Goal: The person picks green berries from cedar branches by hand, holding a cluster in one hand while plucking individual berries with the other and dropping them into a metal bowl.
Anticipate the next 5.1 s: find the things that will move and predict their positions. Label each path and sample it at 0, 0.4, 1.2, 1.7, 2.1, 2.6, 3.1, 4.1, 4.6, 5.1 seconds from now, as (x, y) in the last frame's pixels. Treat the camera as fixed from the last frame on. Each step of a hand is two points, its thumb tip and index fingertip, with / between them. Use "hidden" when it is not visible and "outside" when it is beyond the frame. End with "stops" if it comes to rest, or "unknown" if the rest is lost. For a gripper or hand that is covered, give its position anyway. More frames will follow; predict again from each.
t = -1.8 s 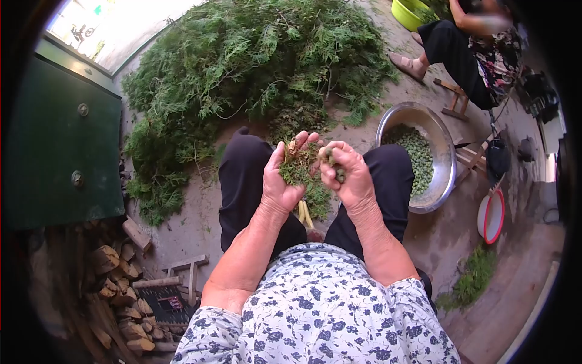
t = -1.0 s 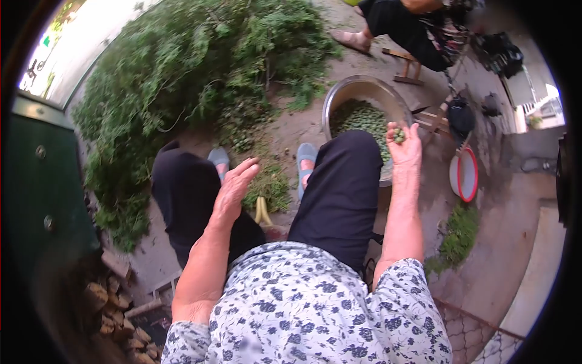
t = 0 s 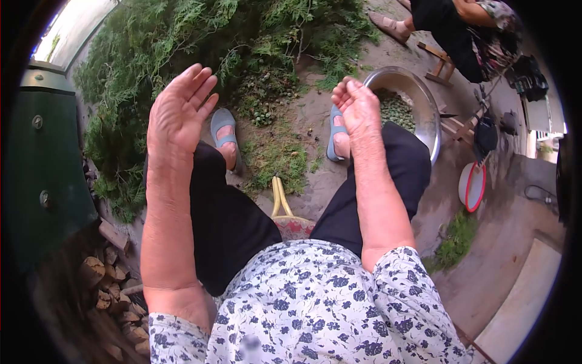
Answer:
cedar sprig with berries: hidden hidden hidden hidden hidden hidden hidden (292, 104) (292, 98) (267, 112)
left hand: (187, 69)/(197, 67) (219, 36)/(226, 40) (215, 69)/(221, 72) (252, 104)/(256, 107) (249, 111)/(253, 116) (246, 118)/(251, 123) (247, 119)/(251, 123) (248, 119)/(252, 124) (247, 120)/(250, 125) (245, 102)/(246, 102)
right hand: (350, 81)/(346, 79) (323, 133)/(323, 132) (305, 110)/(307, 109) (292, 97)/(295, 94) (289, 81)/(295, 80) (277, 102)/(273, 87) (293, 84)/(294, 83) (310, 104)/(315, 105) (296, 99)/(296, 93) (270, 107)/(272, 109)

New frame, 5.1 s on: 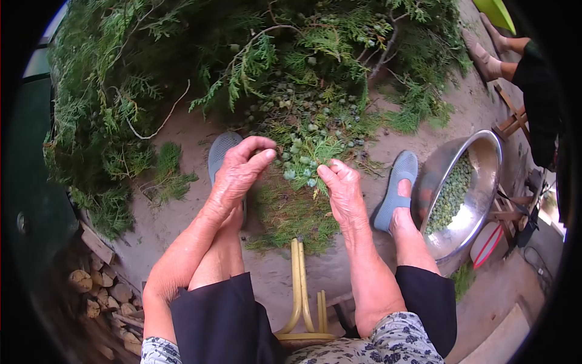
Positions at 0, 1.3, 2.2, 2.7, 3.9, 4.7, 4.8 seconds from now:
cedar sprig with berries: (307, 162) (280, 188) (278, 185) (273, 190) (289, 168) (287, 155) (284, 154)
left hand: (274, 154)/(274, 148) (248, 149)/(249, 175) (260, 173)/(261, 171) (242, 151)/(249, 158) (261, 171)/(260, 177) (265, 169)/(266, 179) (275, 178)/(270, 188)
right hand: (318, 167)/(320, 170) (287, 193)/(292, 185) (290, 183)/(293, 188) (282, 190)/(281, 192) (291, 170)/(296, 173) (289, 158)/(293, 153) (287, 158)/(294, 151)

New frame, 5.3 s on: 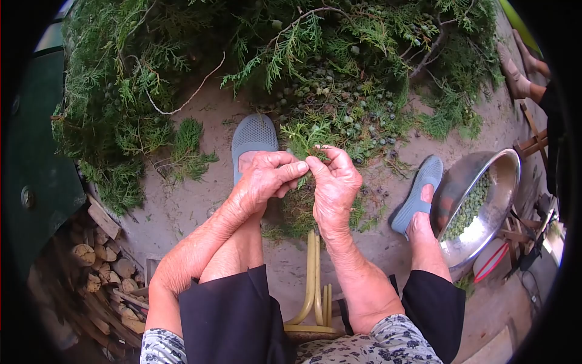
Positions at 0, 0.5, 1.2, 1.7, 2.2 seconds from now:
cedar sprig with berries: (306, 146) (323, 146) (313, 153) (314, 152) hidden
small handful of green cedar berries: hidden (276, 173) hidden hidden (272, 153)
left hand: (305, 165)/(299, 177) (286, 151)/(291, 168) (300, 160)/(292, 172) (299, 160)/(297, 166) (273, 134)/(275, 144)
right hand: (310, 159)/(319, 146) (337, 154)/(343, 146) (323, 154)/(329, 143) (326, 152)/(332, 143) (298, 223)/(294, 215)

